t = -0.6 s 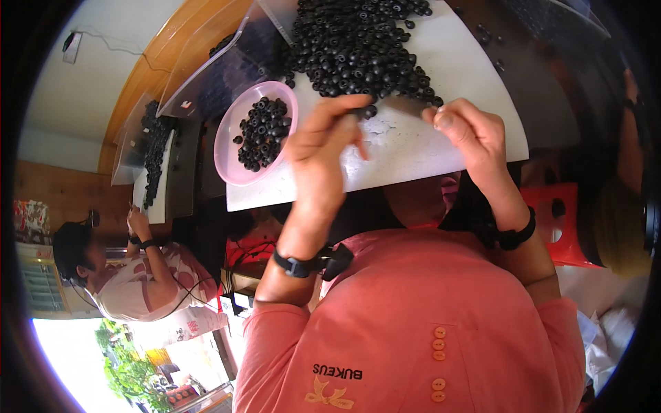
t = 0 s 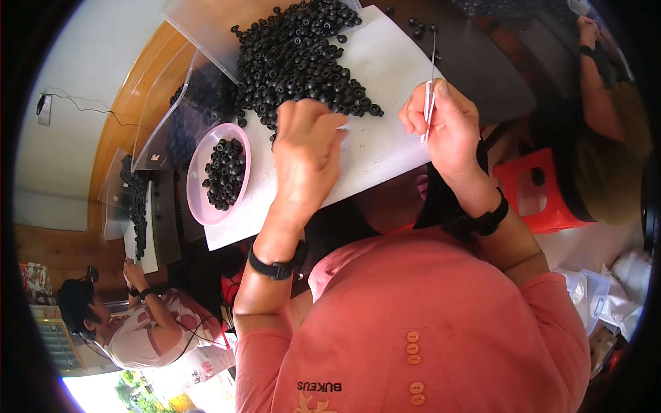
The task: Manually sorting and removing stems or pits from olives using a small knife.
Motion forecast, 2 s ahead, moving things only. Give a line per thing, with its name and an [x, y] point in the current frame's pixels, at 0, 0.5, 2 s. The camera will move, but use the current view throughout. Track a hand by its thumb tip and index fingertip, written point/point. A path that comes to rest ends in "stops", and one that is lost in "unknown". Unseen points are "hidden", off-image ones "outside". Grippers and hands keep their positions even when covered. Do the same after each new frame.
small knife: [431, 86] [423, 96] [362, 107]
left hand: [339, 134]/[344, 121] [354, 138]/[368, 126] [327, 148]/[327, 134]
right hand: [442, 80]/[434, 121] [437, 93]/[416, 124] [377, 110]/[377, 130]

